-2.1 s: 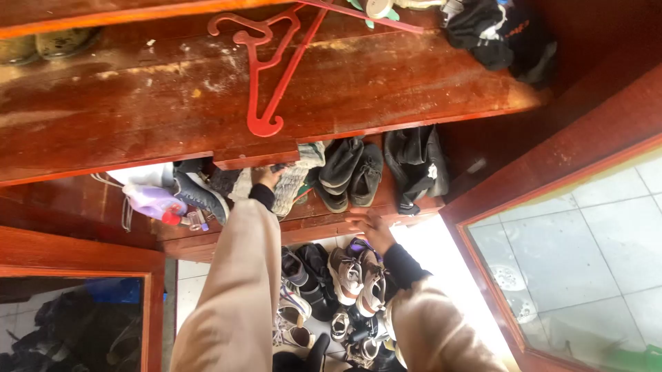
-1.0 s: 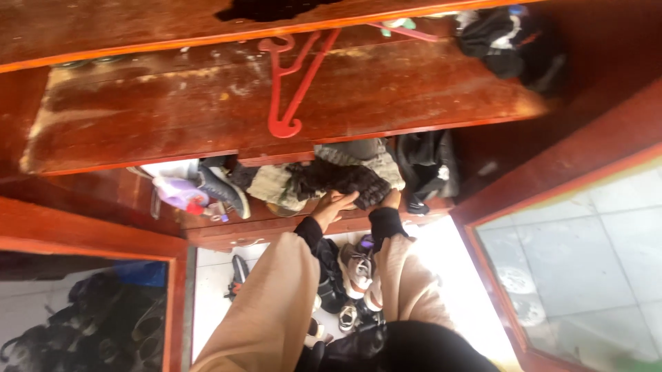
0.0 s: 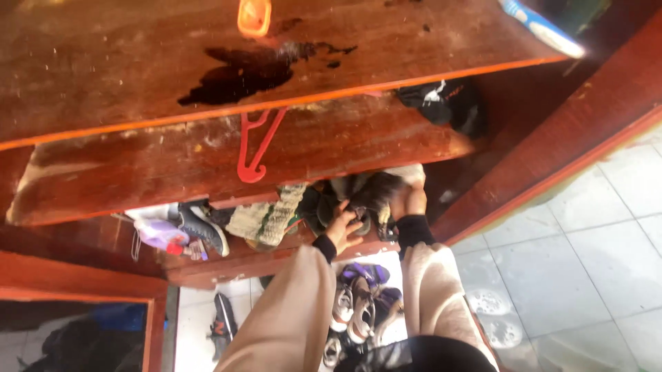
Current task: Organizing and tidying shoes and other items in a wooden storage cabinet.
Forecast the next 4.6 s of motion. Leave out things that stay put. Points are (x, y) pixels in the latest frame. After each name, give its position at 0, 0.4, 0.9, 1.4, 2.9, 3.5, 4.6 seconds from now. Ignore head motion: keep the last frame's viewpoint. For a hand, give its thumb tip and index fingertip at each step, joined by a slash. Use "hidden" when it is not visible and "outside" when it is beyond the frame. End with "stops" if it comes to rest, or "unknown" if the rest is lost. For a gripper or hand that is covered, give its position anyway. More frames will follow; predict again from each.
woven cream and black rag mat with green stripe: (383, 186) (403, 204) (398, 218) (409, 246) (462, 165) (391, 103) (272, 126)
small orange plastic cap: (254, 16) (254, 16) (254, 16) (254, 16) (254, 16) (254, 16) (94, 61)
dark shoe with worn olive-grey sole: (327, 204) (302, 206) (303, 213) stops
left hand: (352, 212)/(348, 199) (325, 205)/(323, 199) (360, 251)/(353, 217) (375, 303)/(369, 233) (477, 130)/(433, 82) (288, 123)/(283, 88) (11, 135)/(1, 108)
right hand: (413, 173)/(406, 159) (444, 210)/(425, 200) (435, 218)/(411, 208) (453, 247)/(448, 229) (448, 195)/(569, 84) (379, 44)/outside (117, 59)/(113, 4)

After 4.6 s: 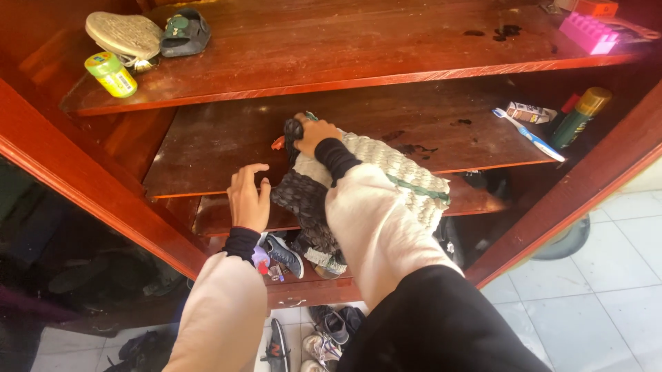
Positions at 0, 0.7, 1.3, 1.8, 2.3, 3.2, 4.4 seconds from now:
woven cream and black rag mat with green stripe: (367, 181) (392, 169) (406, 173) (412, 153) (431, 147) (451, 127) (406, 116)
left hand: (268, 179)/(267, 168) (383, 198)/(372, 161) (378, 194)/(369, 160) (383, 191)/(377, 156) (391, 187)/(390, 154) (363, 173)/(355, 151) (298, 204)/(287, 189)
right hand: (296, 144)/(296, 117) (389, 118)/(423, 109) (442, 188)/(465, 176) (456, 133)/(474, 107) (415, 151)/(418, 124) (407, 125)/(435, 99) (346, 124)/(361, 91)

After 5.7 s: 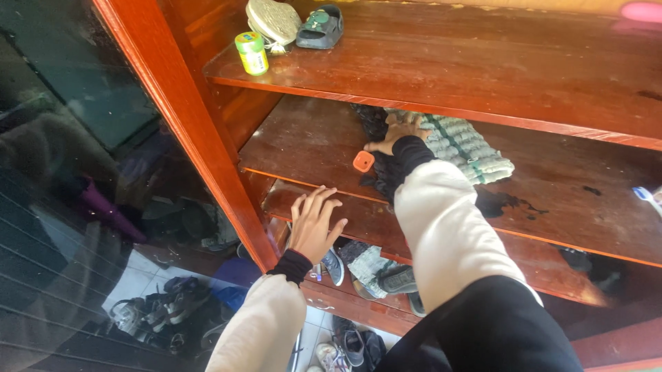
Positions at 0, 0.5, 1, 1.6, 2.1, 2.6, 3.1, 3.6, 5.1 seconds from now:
woven cream and black rag mat with green stripe: (440, 148) (438, 140) (375, 140) (407, 184) (551, 180) (513, 152) (453, 122) (389, 114) (460, 165)
small orange plastic cap: (363, 161) (363, 161) (348, 180) hidden hidden hidden hidden hidden hidden
left hand: (343, 221)/(337, 205) (346, 224)/(340, 208) (301, 218)/(296, 205) (338, 212)/(329, 192) (368, 214)/(364, 185) (356, 220)/(351, 179) (332, 217)/(325, 172) (324, 217)/(319, 175) (320, 235)/(317, 221)
right hand: (366, 150)/(391, 114) (393, 145)/(402, 122) (360, 172)/(361, 152) (418, 202)/(410, 174) (503, 189)/(520, 171) (455, 145)/(471, 133) (395, 119)/(405, 102) (349, 121)/(351, 102) (479, 179)/(473, 151)

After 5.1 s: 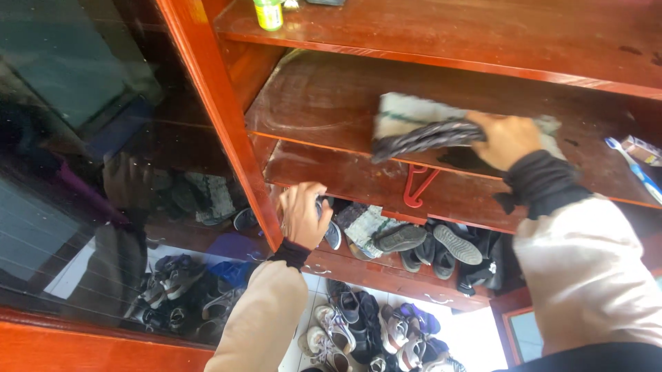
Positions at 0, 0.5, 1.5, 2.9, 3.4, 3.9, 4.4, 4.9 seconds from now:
woven cream and black rag mat with green stripe: (455, 129) (537, 142) (430, 95) (321, 93) (345, 155) (393, 215) (418, 284) (502, 262)
left hand: (325, 203)/(322, 189) (343, 197)/(330, 155) (323, 178)/(306, 136) (295, 205)/(289, 182) (311, 221)/(304, 201) (340, 240)/(334, 218) (359, 246)/(359, 225) (371, 213)/(382, 185)
right hand: (474, 142)/(468, 115) (484, 147)/(498, 133) (381, 88)/(384, 75) (312, 128)/(293, 113) (341, 185)/(320, 177) (375, 249)/(349, 247) (420, 258)/(397, 239) (542, 253)/(540, 217)

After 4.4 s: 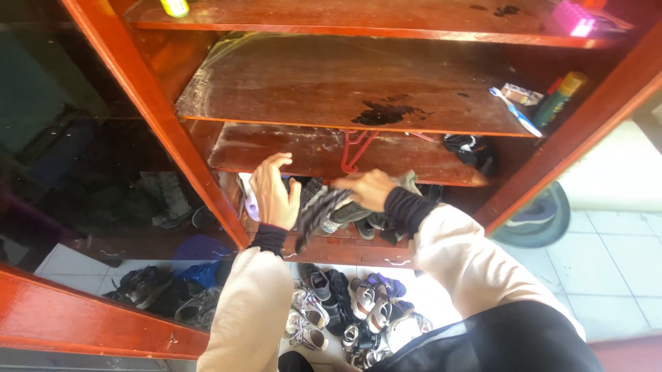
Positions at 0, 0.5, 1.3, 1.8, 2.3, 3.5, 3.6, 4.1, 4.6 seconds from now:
woven cream and black rag mat with green stripe: (346, 205) (395, 162) (386, 99) (323, 82) (239, 44) stops
cream child's strap sandal: outside outside outside outside outside outside outside outside (302, 1)
left hand: (293, 180)/(288, 160) (301, 154)/(304, 128) (281, 104)/(283, 84) (264, 95)/(265, 76) (177, 22)/outside (185, 6)/outside outside (246, 7)/outside (246, 2)/outside
right hand: (355, 196)/(335, 184) (434, 161)/(429, 134) (374, 120)/(362, 100) (306, 125)/(288, 99) (227, 23)/(233, 16) outside outside outside (301, 26)/(326, 2)

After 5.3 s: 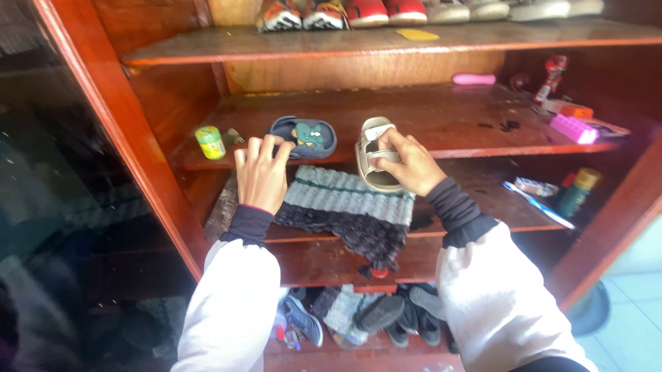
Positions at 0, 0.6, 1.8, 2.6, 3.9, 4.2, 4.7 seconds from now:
cream child's strap sandal: (380, 154) (446, 239) outside outside outside outside hidden
dark child's slide with green dinosaur: (303, 137) (398, 228) outside outside outside outside hidden
left hand: (280, 162)/(291, 148) (359, 239)/(374, 226) outside outside outside outside outside
right hand: (376, 163)/(385, 151) (442, 259)/(456, 247) outside outside outside outside outside

